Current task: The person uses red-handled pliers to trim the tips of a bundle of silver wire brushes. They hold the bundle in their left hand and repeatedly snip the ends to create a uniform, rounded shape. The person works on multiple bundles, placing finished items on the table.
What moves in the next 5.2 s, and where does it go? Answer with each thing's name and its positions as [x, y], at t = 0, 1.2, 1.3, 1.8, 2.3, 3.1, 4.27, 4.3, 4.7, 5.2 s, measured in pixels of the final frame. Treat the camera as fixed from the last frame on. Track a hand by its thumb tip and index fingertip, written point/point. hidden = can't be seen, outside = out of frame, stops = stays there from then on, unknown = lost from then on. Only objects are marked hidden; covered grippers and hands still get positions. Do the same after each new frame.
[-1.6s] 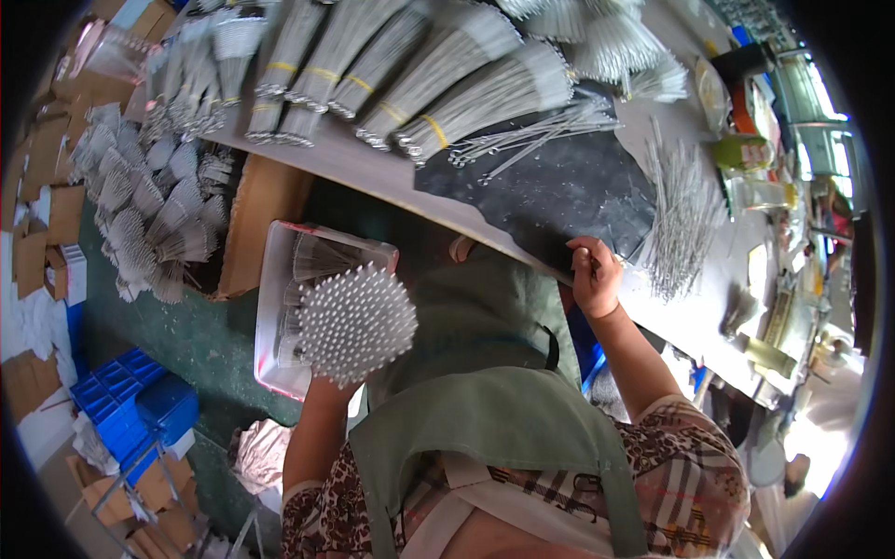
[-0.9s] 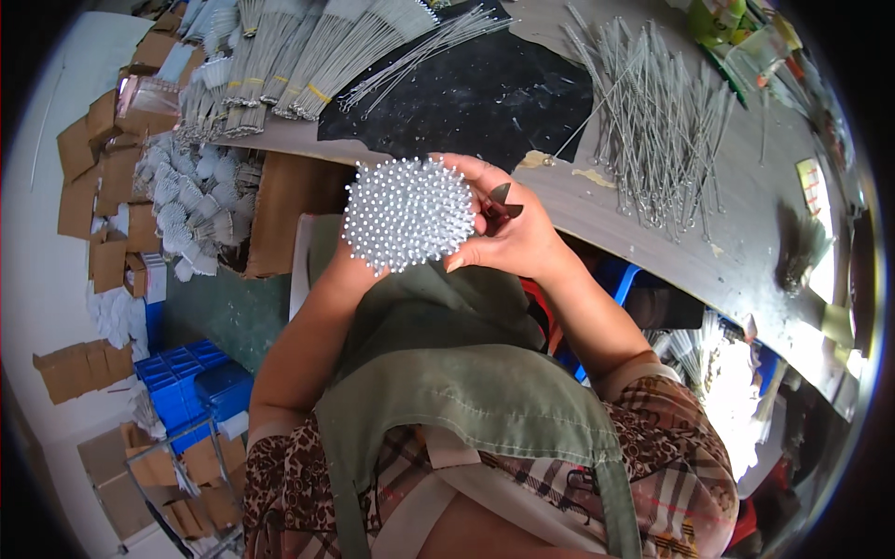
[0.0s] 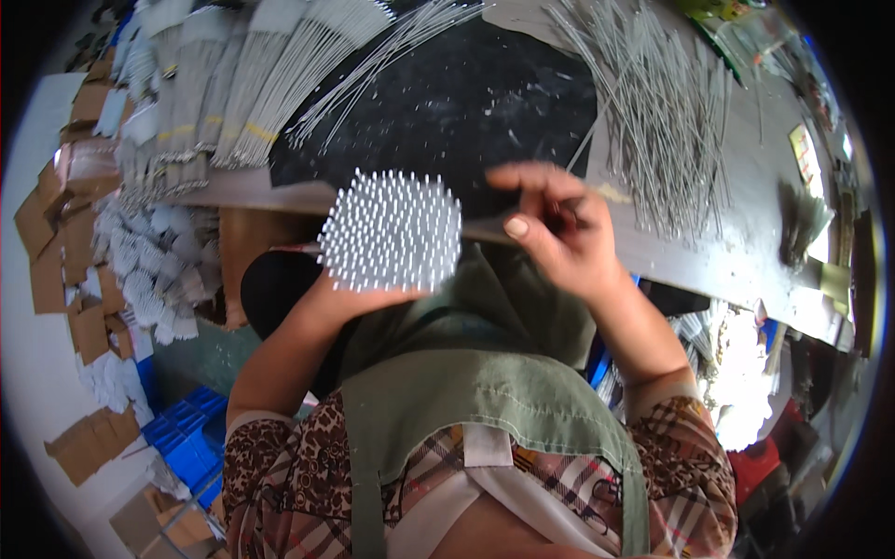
bundle of silver wire brushes: [390, 235] [380, 287] [384, 285] [387, 268] [387, 260] [381, 276] [399, 266] [400, 265] [393, 258] [365, 282]
red-handled snips: [571, 212] [459, 292] [451, 295] [438, 278] [457, 262] [435, 293] hidden hidden [472, 252] [437, 266]
left hand: [440, 277]/[455, 236] [407, 269]/[422, 249] [401, 261]/[416, 248] [402, 254]/[405, 231] [393, 272]/[383, 241] [387, 274]/[372, 250] [398, 272]/[406, 240] [401, 270]/[410, 238] [408, 266]/[416, 234] [399, 287]/[409, 252]
right hand: [503, 241]/[501, 185] [411, 357]/[404, 243] [407, 352]/[395, 249] [396, 336]/[385, 242] [416, 316]/[410, 234] [413, 281]/[398, 274] unknown

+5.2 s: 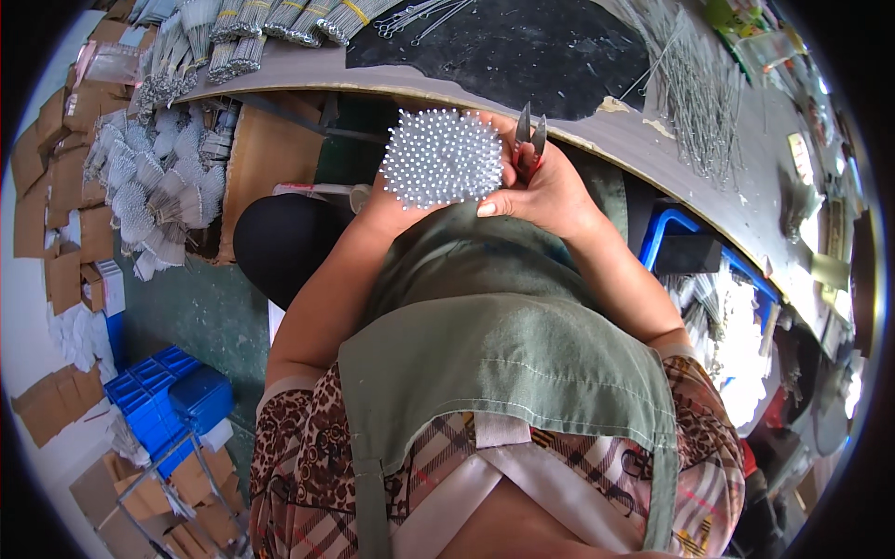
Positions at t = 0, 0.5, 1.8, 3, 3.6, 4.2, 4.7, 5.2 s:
bundle of silver wire brushes: [442, 159] [451, 155] [427, 162] [443, 164] [463, 163] [473, 168] [465, 162] [464, 161]
red-handled snips: [529, 144] [532, 142] [514, 158] [527, 160] [565, 170] [553, 184] [560, 163] [563, 155]
left hand: [476, 171]/[488, 141] [475, 188]/[466, 153] [466, 184]/[471, 134] [461, 172]/[465, 141] [472, 206]/[459, 160] [473, 214]/[460, 156] [477, 206]/[460, 156] [482, 204]/[465, 154]
right hand: [476, 216]/[474, 119] [484, 205]/[481, 119] [455, 223]/[469, 129] [471, 223]/[478, 132] [527, 171]/[527, 162] [531, 177]/[524, 164] [519, 173]/[518, 161] [512, 161]/[510, 148]

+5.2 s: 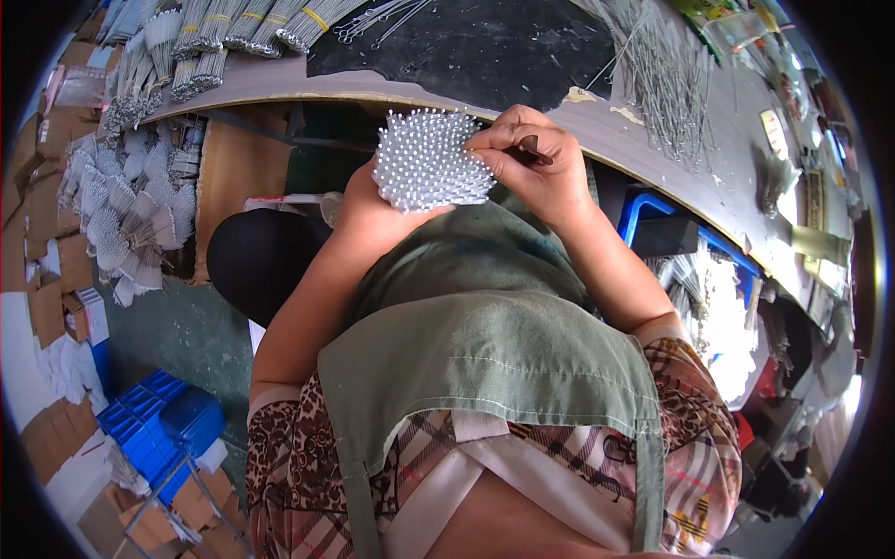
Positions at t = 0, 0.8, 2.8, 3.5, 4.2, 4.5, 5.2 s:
bundle of silver wire brushes: [431, 162] [433, 157] [424, 154] [446, 174] [434, 170] [434, 165] [375, 192]
red-handled snips: [530, 150] [515, 143] outside [470, 74] [467, 65] [495, 50] [486, 70]
left hand: [452, 205]/[431, 155] [457, 209]/[447, 160] [452, 194]/[441, 147] [453, 173]/[456, 148] [414, 147]/[440, 132] [441, 166]/[445, 129] [394, 206]/[400, 183]
right hand: [479, 159]/[475, 147] [484, 141]/[483, 137] outside [433, 90]/[442, 119] [428, 79]/[425, 112] [456, 60]/[436, 90] [434, 88]/[426, 88]

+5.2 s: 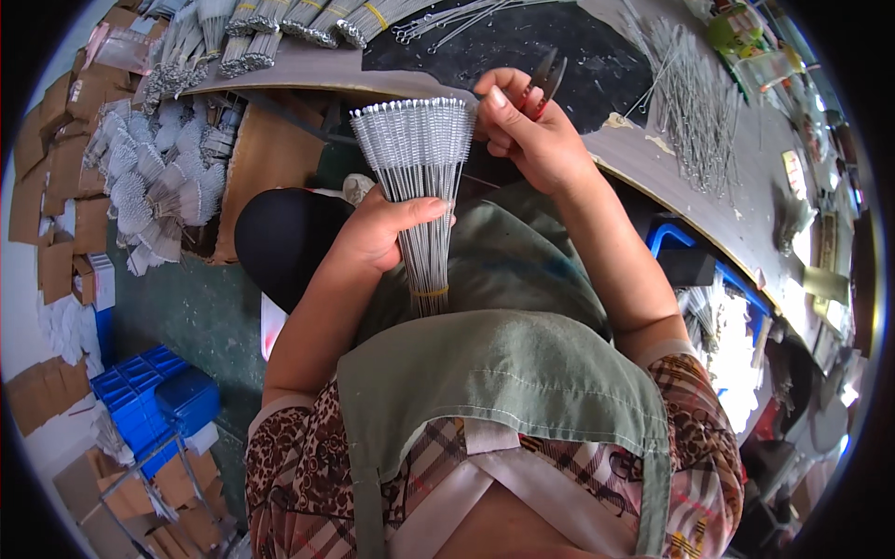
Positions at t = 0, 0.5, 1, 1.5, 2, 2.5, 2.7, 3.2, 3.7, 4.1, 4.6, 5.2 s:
red-handled snips: [540, 87] [526, 82] [541, 94] [538, 89] [526, 86] [538, 100] [526, 90] [526, 92] [524, 89] [528, 87] [514, 86] [516, 76]
left hand: [437, 204]/[443, 184] [433, 206]/[444, 191] [451, 207]/[454, 194] [454, 210]/[454, 197] [455, 211]/[457, 194] [462, 212]/[462, 193] [458, 214]/[459, 197] [455, 217]/[457, 193] [456, 220]/[459, 192] [451, 219]/[455, 197] [440, 216]/[443, 201] [431, 207]/[436, 200]
right hand: [491, 97]/[481, 96] [473, 109]/[486, 110] [501, 110]/[498, 120] [498, 108]/[501, 124] [496, 117]/[489, 130] [499, 124]/[507, 136] [480, 125]/[490, 121] [487, 122]/[480, 120] [484, 112]/[493, 129] [499, 116]/[484, 116] [486, 116]/[479, 114] [487, 103]/[478, 112]

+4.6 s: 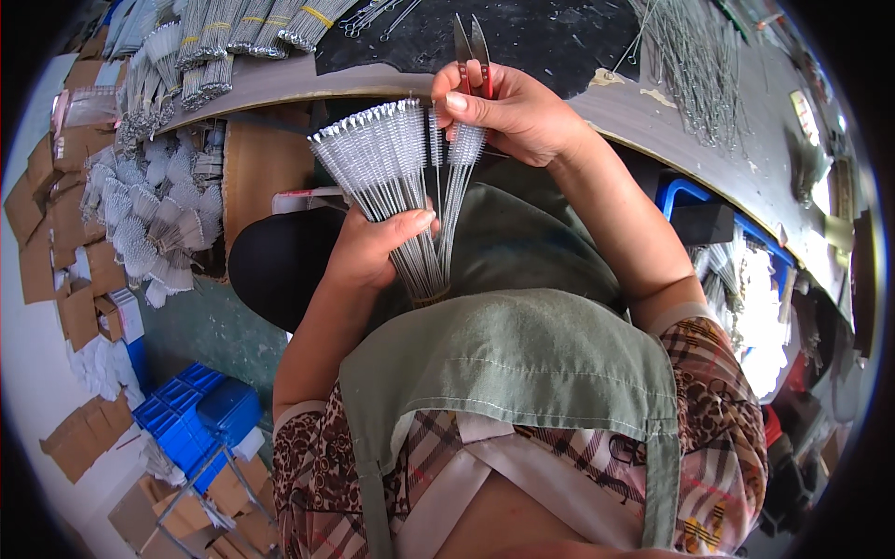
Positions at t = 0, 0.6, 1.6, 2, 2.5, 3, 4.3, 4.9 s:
bundle of silver wire brushes: [403, 193] [397, 189] [421, 190] stops
red-handled snips: [474, 61] [473, 51] [427, 46] [437, 49] [443, 55] [443, 55] [474, 59] [466, 53]
left hand: [424, 215]/[427, 196] [413, 206]/[419, 196] [443, 211]/[449, 189] [446, 208]/[447, 186] [455, 207]/[446, 176] [451, 214]/[448, 190] [438, 206]/[448, 190] [446, 213]/[449, 190]
right hand: [448, 103]/[443, 100] [444, 90]/[440, 98] [422, 112]/[431, 96] [433, 109]/[439, 96] [433, 113]/[447, 106] [432, 117]/[449, 106] [451, 111]/[460, 106] [443, 118]/[436, 102]

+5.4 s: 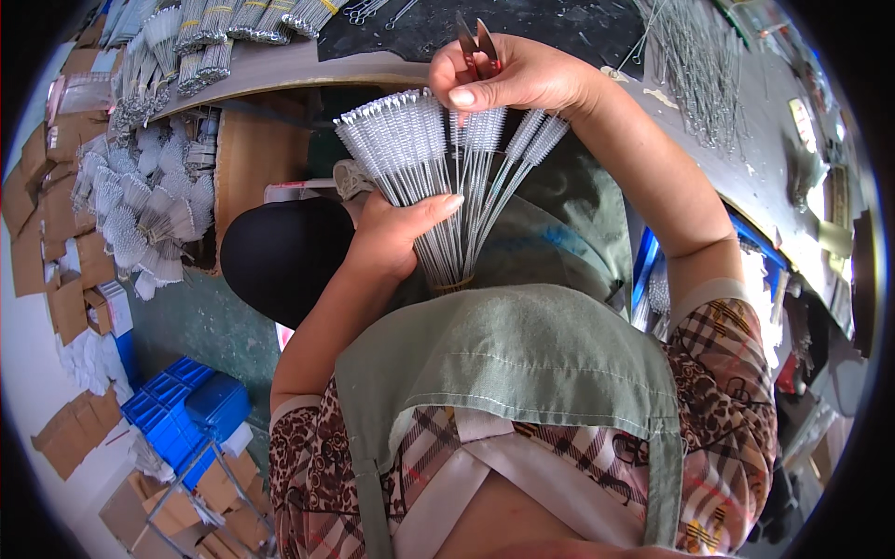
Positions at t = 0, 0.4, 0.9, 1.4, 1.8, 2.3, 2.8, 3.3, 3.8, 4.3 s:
red-handled snips: [478, 52] [479, 63] [499, 69] outside [427, 28] [464, 42] [459, 51] [456, 55] [468, 47] [480, 49]
left hand: [454, 200]/[450, 167] [444, 201]/[446, 185] [456, 197]/[454, 182] [463, 197]/[464, 177] [459, 200]/[461, 181] [455, 201]/[460, 190] [449, 204]/[450, 191] [442, 207]/[449, 191] stops
right hand: [451, 111]/[442, 101] [455, 128]/[444, 114] [477, 97]/[479, 95] outside [391, 62]/[416, 71] [443, 103]/[448, 93] [447, 111]/[460, 101] [443, 117]/[456, 103] [448, 114]/[442, 97] [458, 112]/[447, 100]

